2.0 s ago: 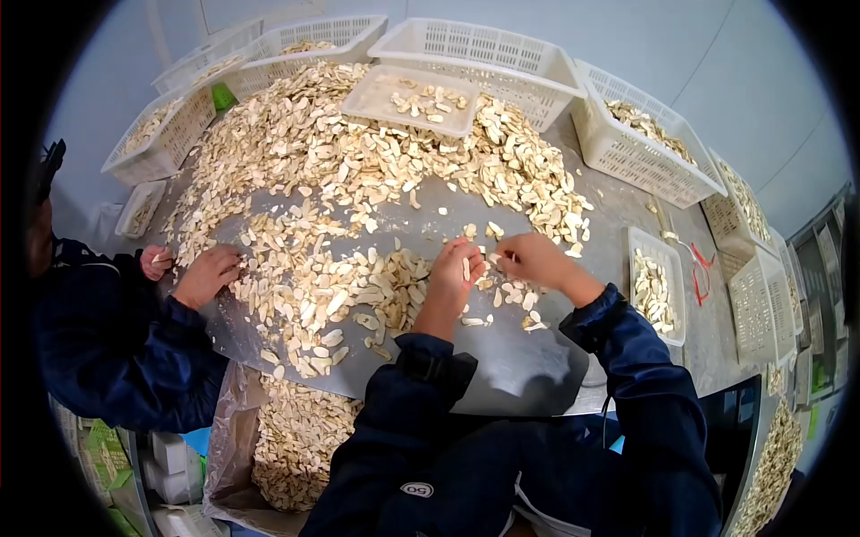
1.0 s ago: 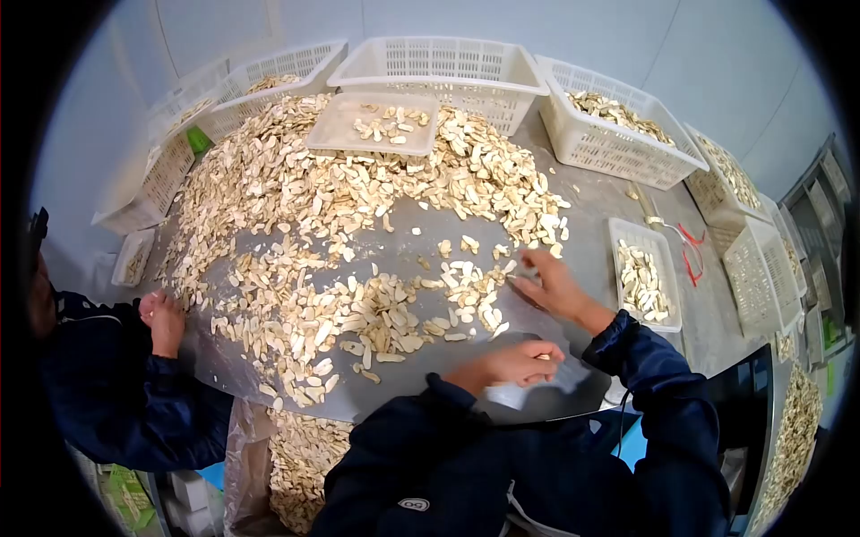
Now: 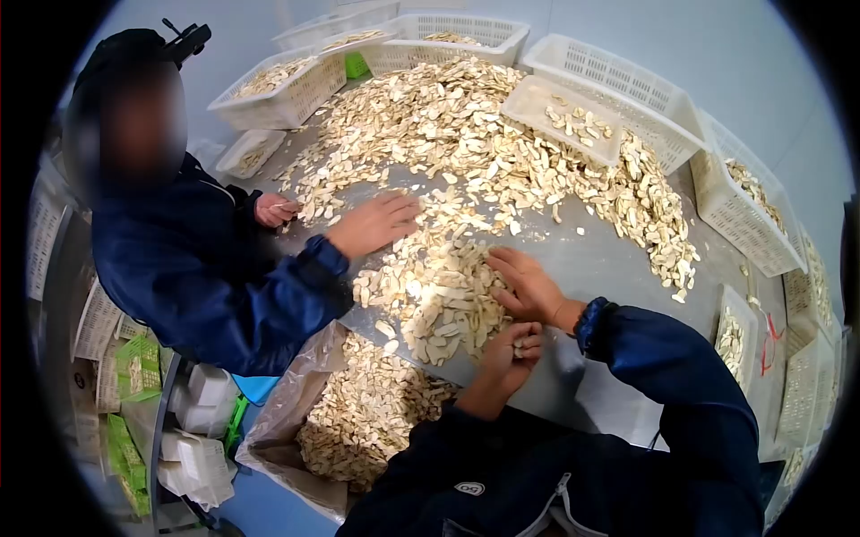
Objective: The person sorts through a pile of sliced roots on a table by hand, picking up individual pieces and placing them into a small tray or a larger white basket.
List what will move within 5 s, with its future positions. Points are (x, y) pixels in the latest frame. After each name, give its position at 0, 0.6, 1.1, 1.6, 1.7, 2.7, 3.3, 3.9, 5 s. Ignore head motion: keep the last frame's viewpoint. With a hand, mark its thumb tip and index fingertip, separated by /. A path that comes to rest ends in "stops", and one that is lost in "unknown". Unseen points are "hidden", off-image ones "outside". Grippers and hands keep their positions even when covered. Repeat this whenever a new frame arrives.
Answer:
handful of root slices: (521, 349) (464, 380) (513, 417) (528, 441) (552, 416) (594, 289) (593, 291) (578, 280) (551, 263)
small cluster of root slices: (464, 298) (409, 304) (409, 304) (405, 317) (414, 309) hidden hidden hidden hidden
heap of root slices: (638, 195) (638, 195) (638, 195) (638, 195) (638, 195) (632, 192) (636, 205) (620, 216) (600, 297)
left hand: (526, 322)/(535, 325) (465, 356)/(474, 341) (533, 401)/(540, 408) (549, 423)/(559, 434) (573, 395)/(583, 403) (602, 271)/(609, 269) (600, 271)/(607, 268) (584, 259)/(591, 256) (554, 237)/(561, 237)
right hand: (497, 291)/(492, 260) (551, 318)/(549, 278) (515, 344)/(518, 303) (454, 353)/(451, 309) (532, 330)/(534, 289) (634, 160)/(643, 144) (644, 168)/(650, 164) (643, 188)/(643, 186) (623, 307)/(626, 275)

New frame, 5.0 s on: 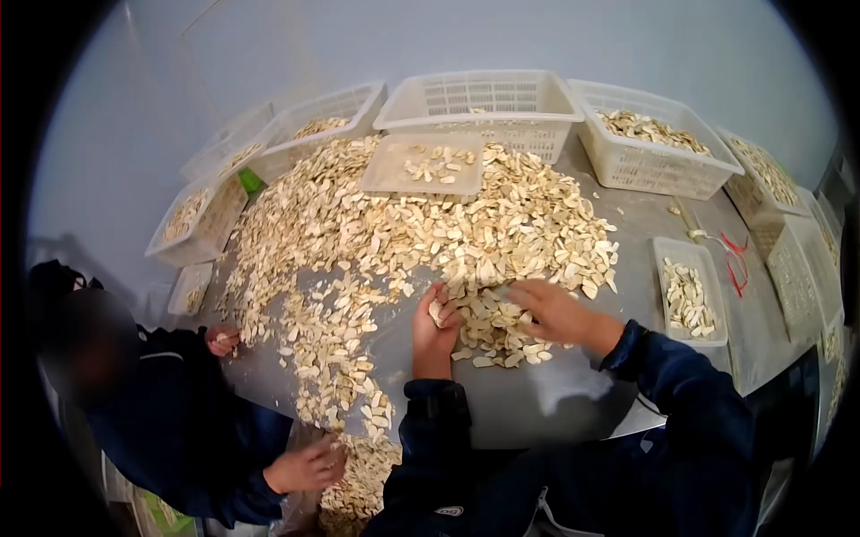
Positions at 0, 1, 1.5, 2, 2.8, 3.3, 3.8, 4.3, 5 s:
handful of root slices: (438, 313) (434, 315) (442, 313) (442, 313) (431, 309) (421, 307) (415, 314) (413, 314) (403, 315)
heap of root slices: (500, 322) (481, 292) (481, 292) (481, 292) hidden hidden hidden hidden hidden
left hand: (432, 288)/(438, 286) (427, 291)/(428, 286) (435, 291)/(439, 288) (434, 290)/(439, 288) (407, 296)/(413, 291) (404, 293)/(411, 292) (402, 296)/(405, 295) (397, 295)/(402, 294) (388, 298)/(391, 296)
right hand: (521, 325)/(510, 295) (512, 287)/(512, 282) (493, 287)/(491, 283) (488, 308)/(486, 300) (458, 313)/(465, 314) (468, 327)/(473, 321) (475, 365)/(475, 357) (453, 310)/(442, 302) (455, 349)/(450, 338)

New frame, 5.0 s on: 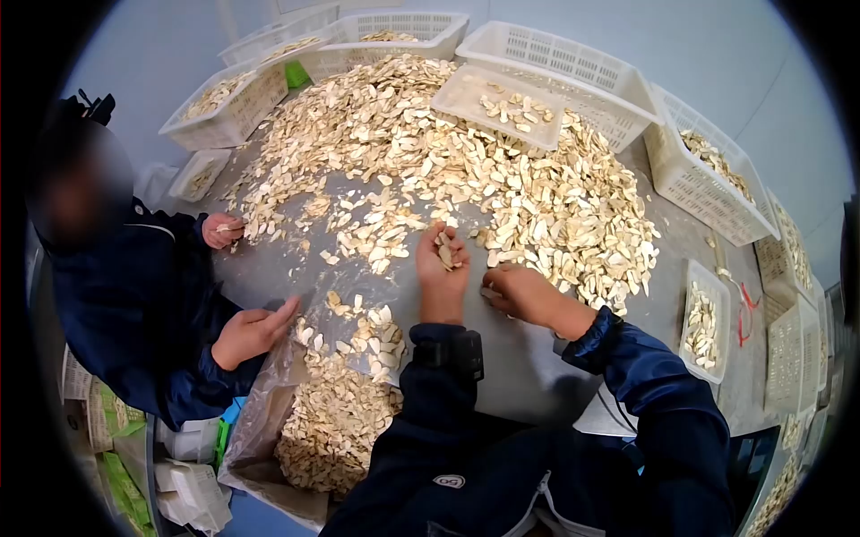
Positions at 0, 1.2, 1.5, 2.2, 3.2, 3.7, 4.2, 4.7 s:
handful of root slices: (446, 250) (477, 255) (466, 255) (468, 257) (492, 261) (497, 268) (499, 269) (507, 275)
long pale root slice: hidden hidden hidden hidden (515, 233) (515, 246) (516, 248) (534, 240)
left hand: (435, 227)/(440, 225) (467, 230)/(474, 229) (459, 229)/(465, 227) (461, 228)/(465, 228) (503, 237)/(499, 233) (507, 235)/(508, 237) (510, 238)/(513, 241) (523, 246)/(526, 258)
right hand: (494, 301)/(491, 288) (503, 236)/(501, 237) (515, 230)/(507, 225) (529, 260)/(527, 253) (531, 244)/(529, 246) (524, 253)/(522, 256) (527, 256)/(525, 260) (546, 234)/(537, 223)

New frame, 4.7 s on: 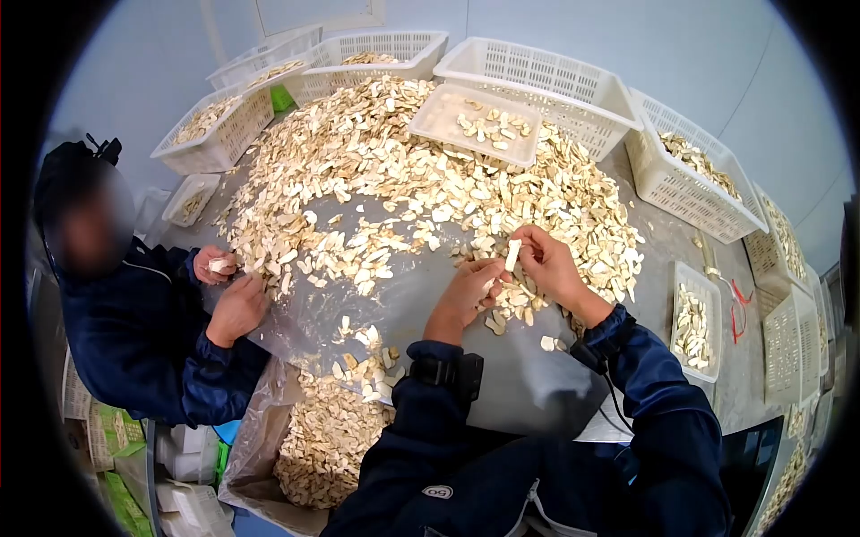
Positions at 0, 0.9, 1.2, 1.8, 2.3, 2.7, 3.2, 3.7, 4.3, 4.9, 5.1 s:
handful of root slices: (486, 291) (436, 274) (427, 271) (433, 273) (430, 272) (430, 272) (432, 273) (431, 274) (431, 273) (447, 278) (529, 327)
left hand: (501, 262)/(505, 273) (426, 240)/(432, 245) (414, 241)/(419, 243) (422, 243)/(425, 246) (417, 247)/(422, 245) (417, 246)/(422, 246) (420, 246)/(425, 246) (417, 247)/(422, 247) (420, 246)/(424, 247) (438, 248)/(441, 250) (523, 283)/(523, 283)
right hand: (523, 248)/(515, 239) (511, 272)/(505, 271) (507, 253)/(503, 251) (482, 239)/(484, 243) (462, 261)/(464, 251) (512, 273)/(504, 270) (486, 242)/(483, 237) (480, 235)/(476, 238) (483, 266)/(484, 257) (558, 301)/(544, 303) (556, 316)/(531, 321)

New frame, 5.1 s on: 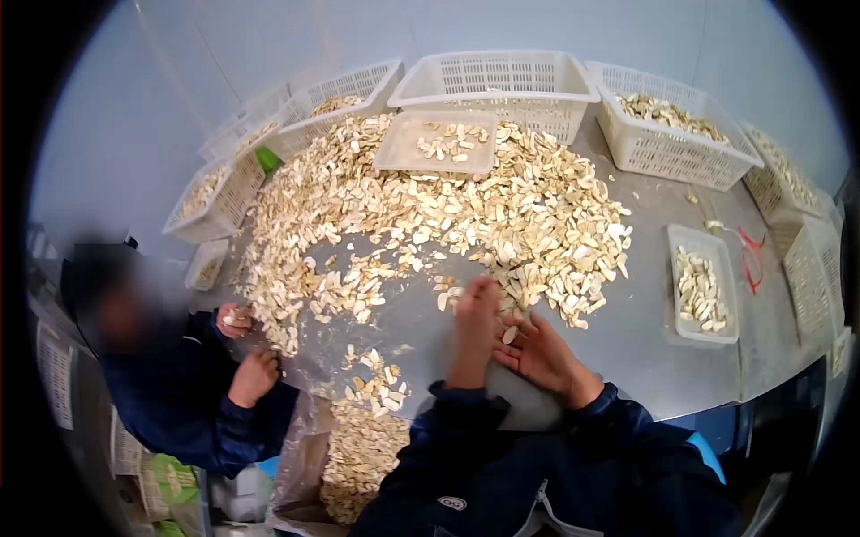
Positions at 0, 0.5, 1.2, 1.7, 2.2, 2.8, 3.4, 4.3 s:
handful of root slices: (505, 326) (555, 317) (563, 316) (545, 329) (547, 329) (542, 327) stops
left hand: (490, 286)/(494, 285) (483, 295)/(487, 282) (498, 322)/(488, 315) (481, 317)/(481, 309) (489, 308)/(492, 297) (480, 312)/(479, 302) (479, 327)/(475, 319) (457, 331)/(454, 323)
right hand: (530, 310)/(506, 320) (560, 289)/(551, 292) (564, 286)/(555, 288) (541, 302)/(527, 308) stops

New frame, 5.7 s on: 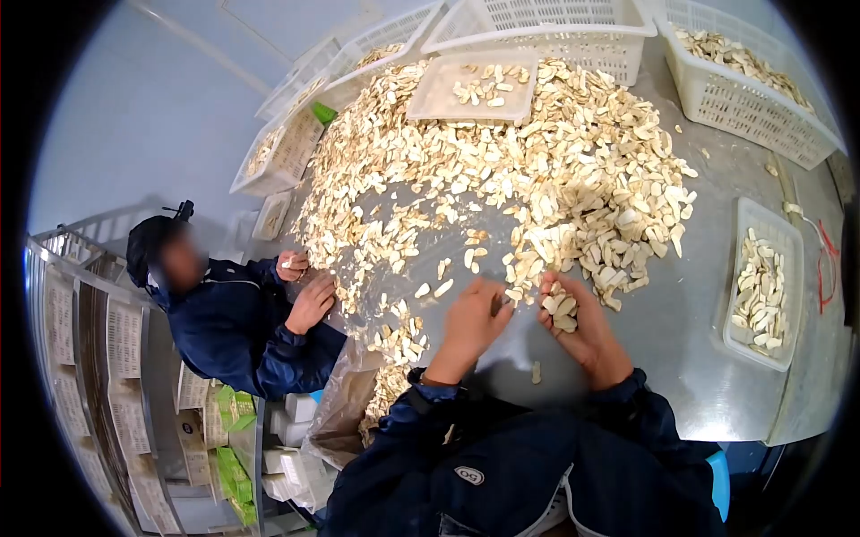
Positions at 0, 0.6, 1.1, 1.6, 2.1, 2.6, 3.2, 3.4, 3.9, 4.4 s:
curved pale root slice: hidden hidden hidden (513, 280) (531, 285) hidden hidden hidden hidden hidden
left hand: (507, 303)/(505, 293) (520, 285)/(521, 270) (514, 277)/(513, 270) (503, 282)/(502, 276) (511, 289)/(511, 274) (546, 293)/(543, 283) (559, 318)/(566, 293) (561, 316)/(568, 288) (499, 274)/(498, 263) (520, 253)/(520, 241)
right hand: (561, 277)/(549, 278) (571, 273)/(558, 272) (570, 273)/(556, 273) (566, 274)/(554, 277) (555, 280)/(542, 279) (561, 278)/(550, 277) (561, 280)/(548, 277) (562, 279)/(549, 278) (567, 275)/(554, 275) (577, 269)/(564, 271)

